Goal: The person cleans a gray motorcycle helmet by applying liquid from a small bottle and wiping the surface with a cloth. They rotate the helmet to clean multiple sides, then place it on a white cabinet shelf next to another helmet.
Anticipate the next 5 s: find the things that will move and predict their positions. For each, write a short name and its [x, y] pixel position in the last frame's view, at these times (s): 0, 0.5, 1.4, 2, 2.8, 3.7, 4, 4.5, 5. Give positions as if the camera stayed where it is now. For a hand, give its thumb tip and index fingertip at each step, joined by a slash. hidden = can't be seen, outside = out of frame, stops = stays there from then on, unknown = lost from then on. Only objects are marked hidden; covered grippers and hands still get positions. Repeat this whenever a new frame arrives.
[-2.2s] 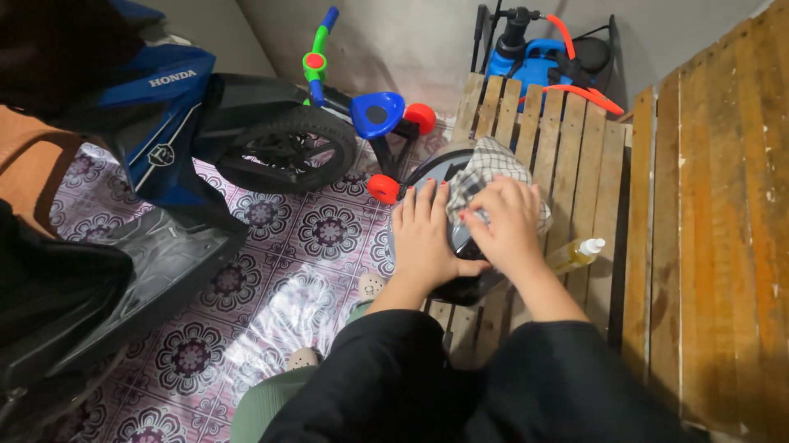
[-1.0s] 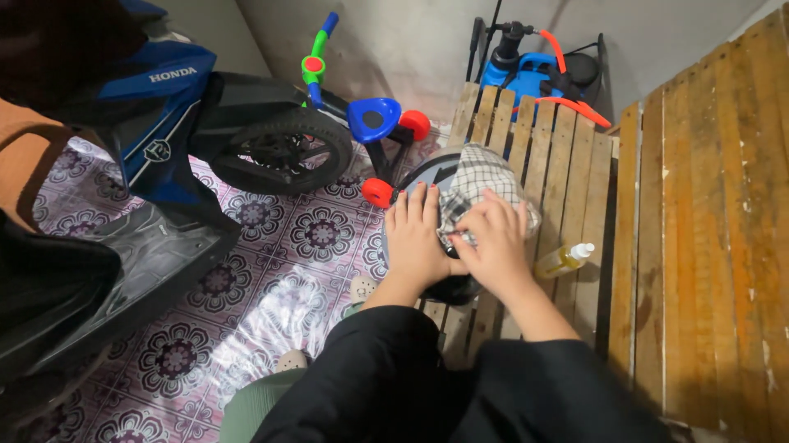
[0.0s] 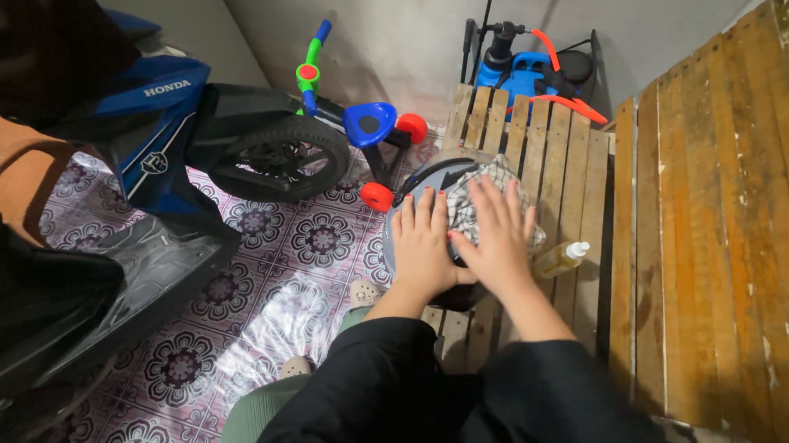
gray motorcycle helmet: [449, 229] [439, 227] [467, 236] [484, 238] [482, 238] [473, 241] [473, 238] [467, 240] [465, 241]
checkered cloth: [493, 199] [486, 201] [507, 212] [532, 240] [536, 239] [535, 259] [533, 220] [526, 232] [522, 246]
left hand: [477, 268]/[439, 193] [474, 274]/[439, 193] [478, 279]/[433, 201] [468, 273]/[428, 198] [463, 267]/[420, 204] [456, 254]/[410, 206] [474, 264]/[414, 202] [470, 261]/[412, 201] [469, 256]/[409, 202]
right hand: [452, 236]/[472, 185] [467, 216]/[504, 164] [464, 230]/[481, 186] [479, 293]/[476, 260] [487, 299]/[482, 268] [543, 254]/[541, 237] [499, 257]/[496, 228] [489, 268]/[487, 238] [502, 267]/[515, 237]

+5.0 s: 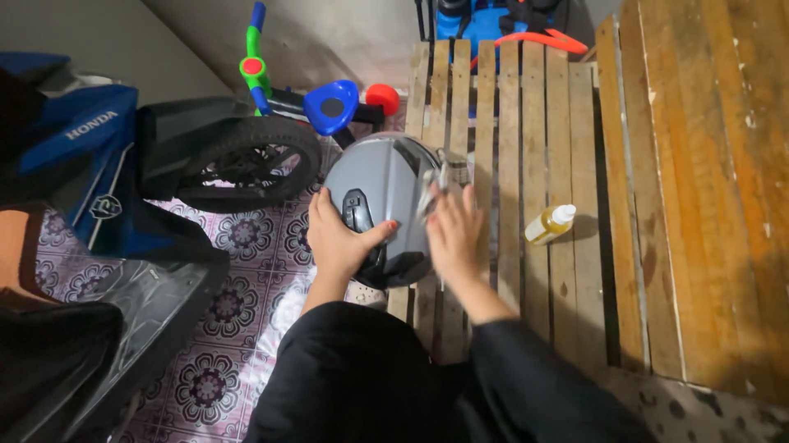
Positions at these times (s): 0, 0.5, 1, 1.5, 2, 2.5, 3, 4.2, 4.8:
gray motorcycle helmet: [385, 209] [386, 208] [355, 203] [351, 205] [349, 199] stops
checkered cloth: [440, 197] [472, 208] [434, 208] [434, 208] [434, 208] [434, 208] hidden [426, 188] [390, 201]
small spray bottle of yellow liquid: [549, 225] [549, 225] [549, 225] [487, 215] [407, 271] [401, 273] [405, 230] [526, 224] [526, 224]
left hand: [391, 223]/[321, 188] [381, 220]/[320, 182] [362, 214]/[334, 182] [383, 237]/[337, 182] [389, 251]/[340, 180] [385, 253]/[336, 178] [383, 254]/[339, 179] [382, 252]/[329, 179] [380, 253]/[329, 182]
right hand: [429, 222]/[433, 190] [474, 235]/[486, 206] [501, 214]/[532, 205] [485, 204]/[513, 173] [398, 257]/[411, 206] [388, 255]/[398, 210] [393, 206]/[409, 164] [423, 225]/[425, 200] [386, 248]/[379, 232]

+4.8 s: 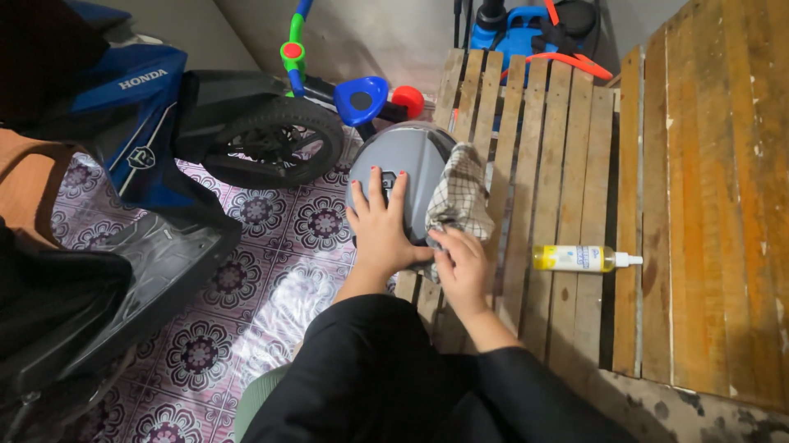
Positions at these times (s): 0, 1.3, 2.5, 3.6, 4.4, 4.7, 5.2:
gray motorcycle helmet: [411, 191] [398, 193] [386, 177] [381, 172] stops
checkered cloth: [459, 202] [450, 205] [379, 142] [353, 112] [348, 116] [342, 115] [313, 96]
left hand: [435, 252]/[400, 174] [429, 255]/[392, 173] [389, 179]/[338, 158] [412, 206]/[353, 159] [408, 203]/[350, 159] [407, 204]/[349, 157] [416, 210]/[357, 159]
right hand: [444, 248]/[442, 231] [449, 205]/[457, 197] [423, 180]/[412, 155] [364, 152]/[355, 126] [396, 151]/[380, 125] [410, 156]/[403, 128] [379, 140]/[362, 121]

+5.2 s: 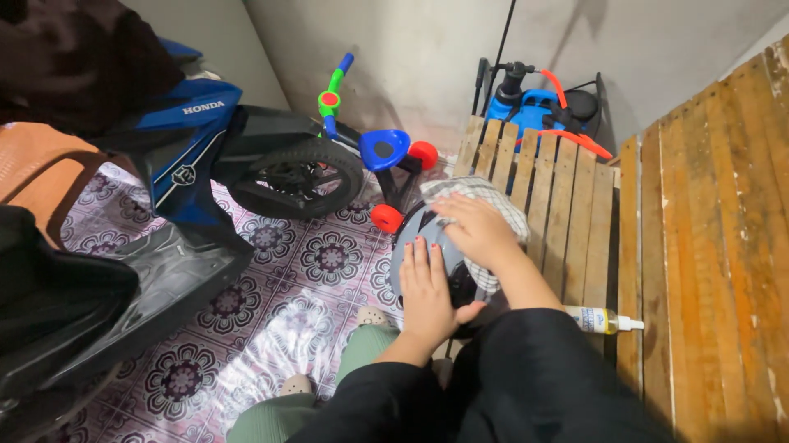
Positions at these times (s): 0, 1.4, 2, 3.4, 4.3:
gray motorcycle helmet: [451, 258] [454, 255] [466, 266] [487, 246] [489, 232]
checkered cloth: [483, 221] [516, 299] [580, 347] stops
left hand: [483, 302]/[432, 244] [477, 302]/[422, 238] [464, 314]/[421, 243] [421, 246]/[404, 229] [499, 303]/[476, 239]
right hand: [452, 227]/[437, 208] [501, 296]/[511, 261] [540, 258]/[539, 245] [554, 287]/[536, 280] [509, 279]/[509, 261]

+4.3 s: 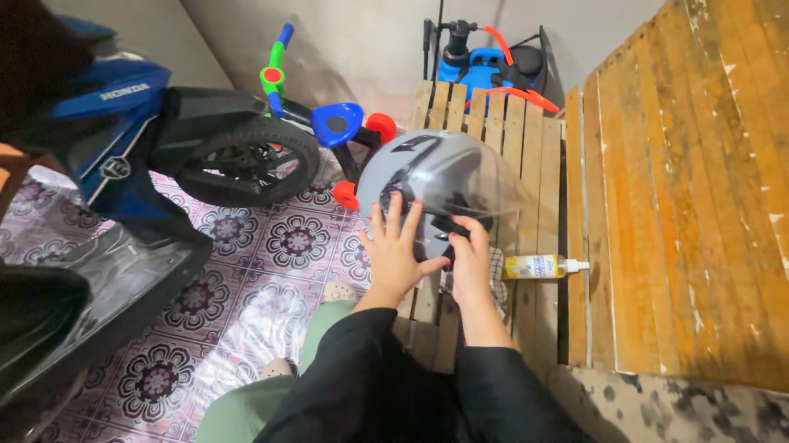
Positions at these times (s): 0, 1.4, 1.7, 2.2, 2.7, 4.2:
gray motorcycle helmet: [432, 194] [447, 193] [437, 192] [436, 192] [444, 198] [455, 207]
small spray bottle of yellow liquid: [541, 267] [524, 259] [484, 248] [501, 237] [537, 229] [576, 261]
left hand: [447, 263]/[418, 202] [430, 264]/[427, 211] [424, 265]/[421, 211] [423, 263]/[420, 211] [414, 258]/[425, 213] [391, 247]/[403, 206]
right hand: [455, 239]/[455, 221] [530, 258]/[573, 214] [463, 225]/[495, 176] [482, 209]/[512, 165] [517, 212]/[559, 165] [548, 240]/[566, 198]

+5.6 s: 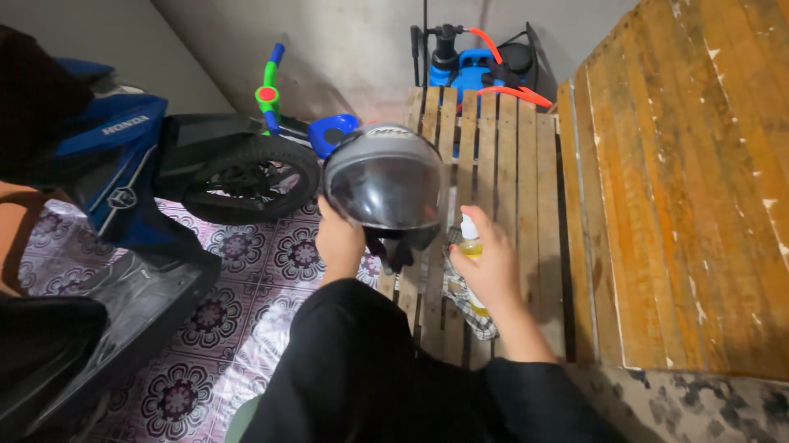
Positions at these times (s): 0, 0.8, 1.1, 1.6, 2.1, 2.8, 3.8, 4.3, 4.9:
gray motorcycle helmet: [385, 187] [380, 180] [397, 166] [410, 159] [404, 153] [452, 157] [441, 167] [436, 169] [443, 175]
checkered cloth: [469, 302] [469, 302] [469, 302] [469, 302] [469, 302] [486, 238] [468, 148] [477, 152] [469, 164]
small spray bottle of yellow liquid: [475, 265] [393, 155] [365, 158] [471, 183] [512, 202] [538, 183] stops
left hand: [350, 216]/[319, 195] [355, 226]/[320, 205] [372, 204]/[340, 189] [394, 201]/[351, 171] [403, 202]/[359, 157] [436, 199]/[412, 144] [428, 210]/[420, 163] stops
right hand: [454, 246]/[468, 205] [412, 167]/[414, 120] [413, 200]/[407, 156] [480, 196]/[509, 156] [510, 217]/[541, 198] [495, 241]/[509, 225] [449, 205]/[442, 177] [475, 172]/[474, 149] [465, 212]/[463, 189]

